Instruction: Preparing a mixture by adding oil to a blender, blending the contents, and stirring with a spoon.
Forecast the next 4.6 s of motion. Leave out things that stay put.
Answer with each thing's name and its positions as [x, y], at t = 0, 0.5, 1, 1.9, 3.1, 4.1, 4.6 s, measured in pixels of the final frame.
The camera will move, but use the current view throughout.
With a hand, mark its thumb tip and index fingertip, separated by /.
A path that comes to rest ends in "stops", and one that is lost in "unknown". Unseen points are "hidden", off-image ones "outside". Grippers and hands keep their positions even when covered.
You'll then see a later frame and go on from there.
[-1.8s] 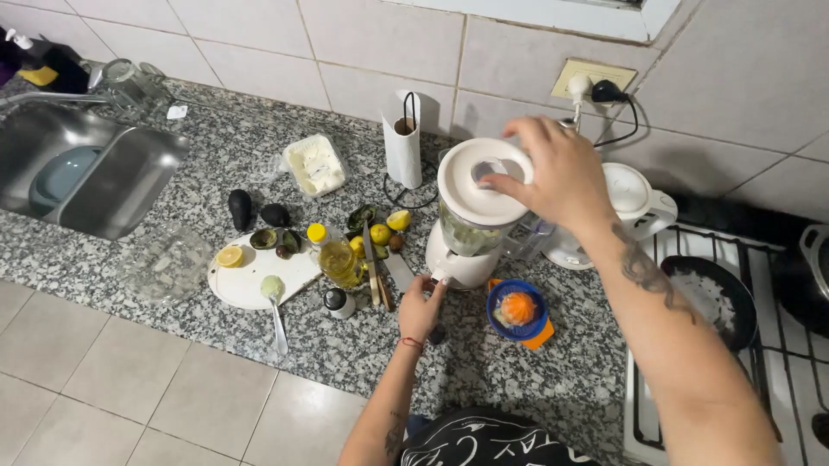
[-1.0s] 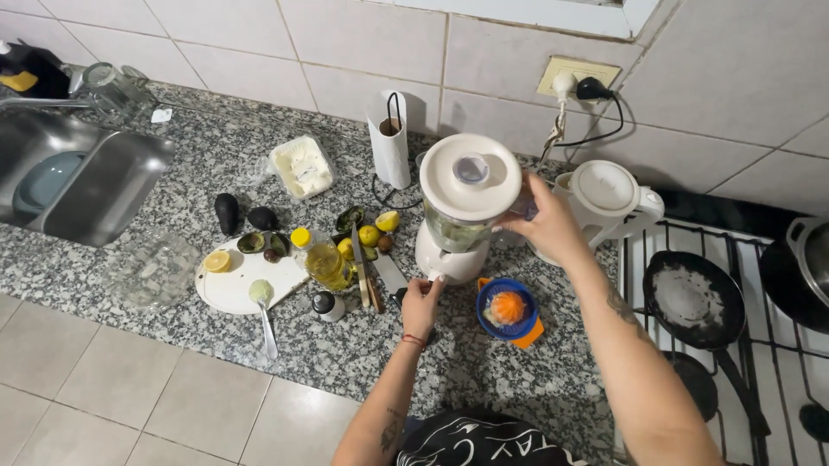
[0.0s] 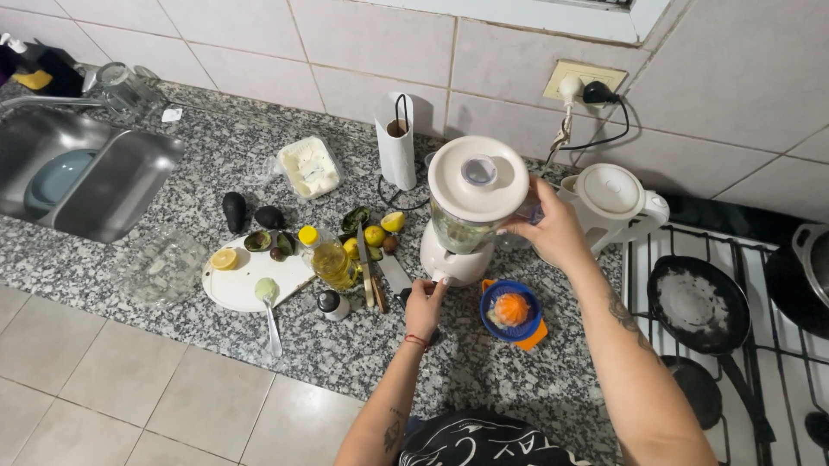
white blender with clear jar: [462, 233] [463, 232] [461, 236] [443, 238] [457, 245] stops
round white blender lid: [478, 179] [478, 179] [478, 179] [446, 189] [471, 192] [484, 195] [481, 189]
small clear plastic lid plug: [479, 171] [479, 171] [479, 171] [446, 183] [470, 185] [478, 186] [479, 185]
left hand: [447, 278]/[436, 285] [447, 277]/[436, 285] [439, 278]/[432, 284] [436, 278]/[412, 273] [446, 293]/[426, 290] [489, 202]/[476, 167] [493, 196]/[470, 167]
right hand: [497, 227]/[522, 176] [497, 226]/[523, 174] [498, 227]/[518, 184] [470, 233]/[490, 187] [491, 238]/[514, 187] [494, 245]/[516, 189] [463, 231]/[484, 158]

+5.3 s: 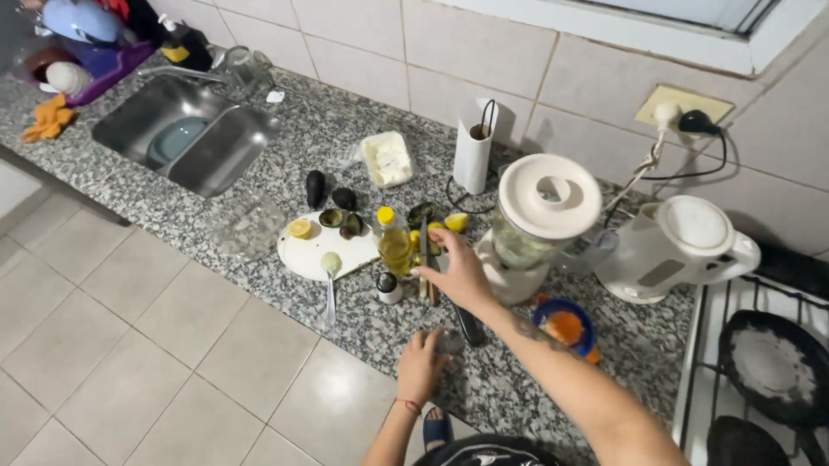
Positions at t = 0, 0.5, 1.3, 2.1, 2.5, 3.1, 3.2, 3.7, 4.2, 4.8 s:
plastic bottle of cooking oil: [394, 246] [418, 242] [655, 285] [663, 245] [665, 244] [667, 244] [666, 243] [664, 240] [661, 233] [582, 344]
yellow bottle cap: [385, 216] [418, 229] [580, 179] [507, 362] [509, 363] [510, 365] [510, 365] [509, 365] [509, 366] [482, 322]
left hand: [447, 357]/[441, 329] [401, 339]/[387, 323] [597, 190]/[575, 171] [506, 362]/[505, 366] [506, 364]/[504, 367] [506, 364]/[503, 368] [506, 364]/[504, 368] [506, 365]/[502, 368] [507, 365]/[501, 370] [486, 332]/[487, 315]
right hand: [417, 268]/[432, 230] [400, 262]/[426, 215] [615, 299]/[664, 220] [624, 262]/[630, 181] [627, 261]/[632, 178] [629, 258]/[631, 177] [627, 257]/[631, 176] [625, 254]/[627, 172] [613, 239]/[636, 158] [564, 359]/[577, 297]

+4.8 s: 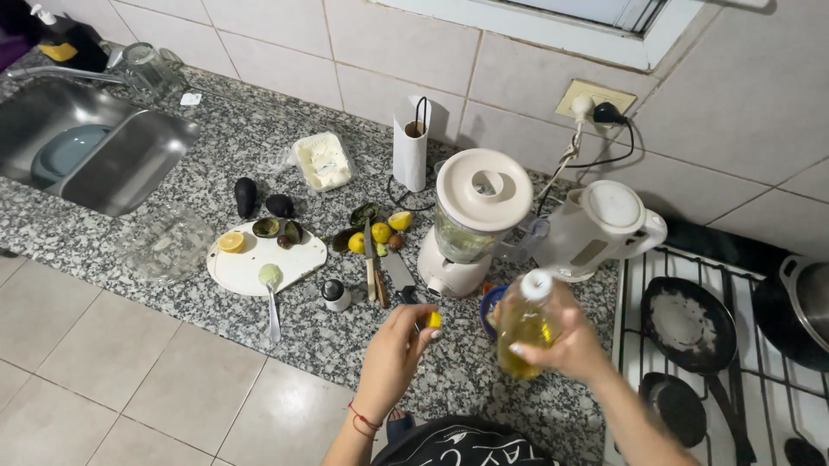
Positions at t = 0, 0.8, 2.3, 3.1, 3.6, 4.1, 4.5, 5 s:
plastic bottle of cooking oil: [528, 329] [480, 349] [334, 249] stops
yellow bottle cap: [433, 320] [470, 316] [320, 220] stops
left hand: [437, 329]/[437, 312] [461, 318]/[481, 306] [343, 237]/[297, 199] [423, 299]/[412, 272] [428, 300]/[412, 281] [431, 298]/[411, 282] [443, 297]/[421, 287] [448, 306]/[428, 293]
right hand: [513, 346]/[520, 284] [460, 364]/[479, 316] [498, 238]/[523, 213] [492, 238]/[514, 227] [499, 236]/[520, 216] [495, 245]/[523, 239] [497, 250]/[526, 248] [509, 247]/[535, 237]

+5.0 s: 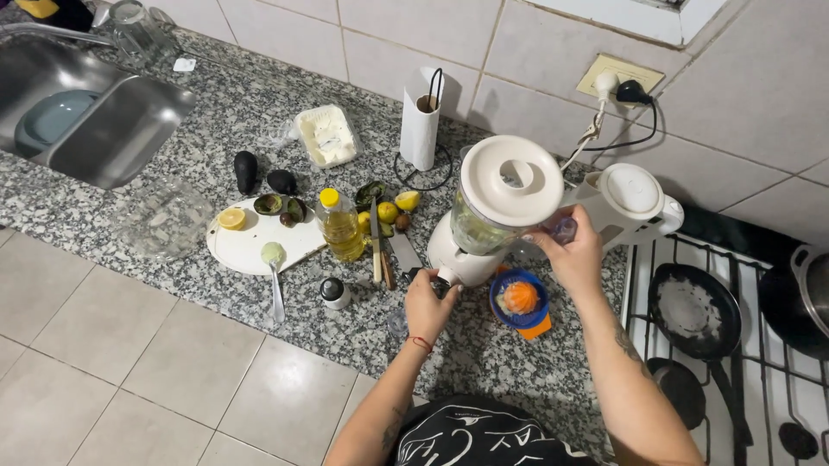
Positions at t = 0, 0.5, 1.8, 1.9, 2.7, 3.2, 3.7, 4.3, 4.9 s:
round white blender lid: [512, 180] [512, 180] [506, 182] [504, 181] [592, 316] stops
metal spoon: [275, 274] [275, 274] [275, 274] [275, 274] [275, 274] [271, 274] [364, 268] [510, 191] [492, 193]
left hand: [457, 289]/[436, 275] [457, 286]/[439, 281] [516, 247]/[457, 174] [511, 246]/[454, 176] [353, 313]/[300, 289] [278, 290]/[268, 298] [376, 283]/[386, 280] [467, 303]/[458, 280] [483, 311]/[471, 275]
right hand: [526, 231]/[553, 221] [524, 237]/[571, 198] [488, 186]/[508, 171] [491, 191]/[502, 166] [583, 318]/[595, 305] [557, 311]/[574, 295] [421, 317]/[416, 288] [551, 178]/[541, 181] [503, 178]/[499, 182]

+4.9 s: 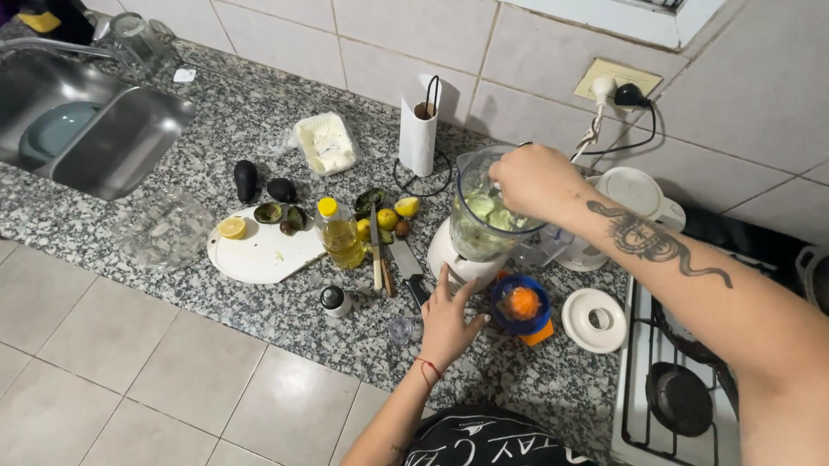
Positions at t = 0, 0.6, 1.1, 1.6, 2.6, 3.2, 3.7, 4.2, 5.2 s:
metal spoon: [494, 198] hidden hidden [495, 188] [507, 194] [509, 190] [511, 186] [519, 185] [536, 182]
right hand: [504, 183]/[500, 186] [497, 209]/[495, 215] [511, 184]/[507, 182] [506, 184]/[492, 191] [520, 194]/[518, 202] [499, 181]/[498, 185] [517, 188]/[517, 187] [510, 206]/[508, 209] [556, 200]/[544, 203]

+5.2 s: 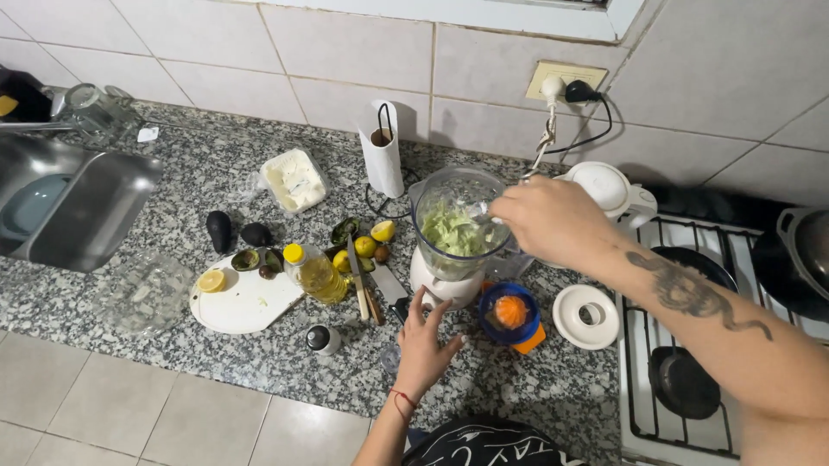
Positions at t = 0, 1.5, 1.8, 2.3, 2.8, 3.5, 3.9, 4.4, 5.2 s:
round white blender lid: [586, 316] [586, 316] [586, 316] [586, 316] [586, 316] [582, 314] [593, 306] [621, 226] [463, 195]
metal spoon: [481, 210] [499, 222] [508, 222] [510, 228] [509, 210] [512, 298] [394, 327] [256, 332] [264, 316]
left hand: [462, 340]/[450, 302] [452, 341]/[440, 305] [449, 342]/[437, 307] [451, 346]/[438, 310] [455, 345]/[448, 315] [516, 330]/[521, 332] [400, 358]/[416, 353] [259, 350]/[265, 347] [265, 333]/[250, 335]
right hand: [512, 217]/[502, 221] [548, 239]/[533, 228] [556, 239]/[540, 227] [554, 243]/[536, 231] [564, 226]/[557, 214] [574, 307]/[578, 301] [590, 316]/[597, 296] [620, 248]/[634, 256] [457, 213]/[444, 183]

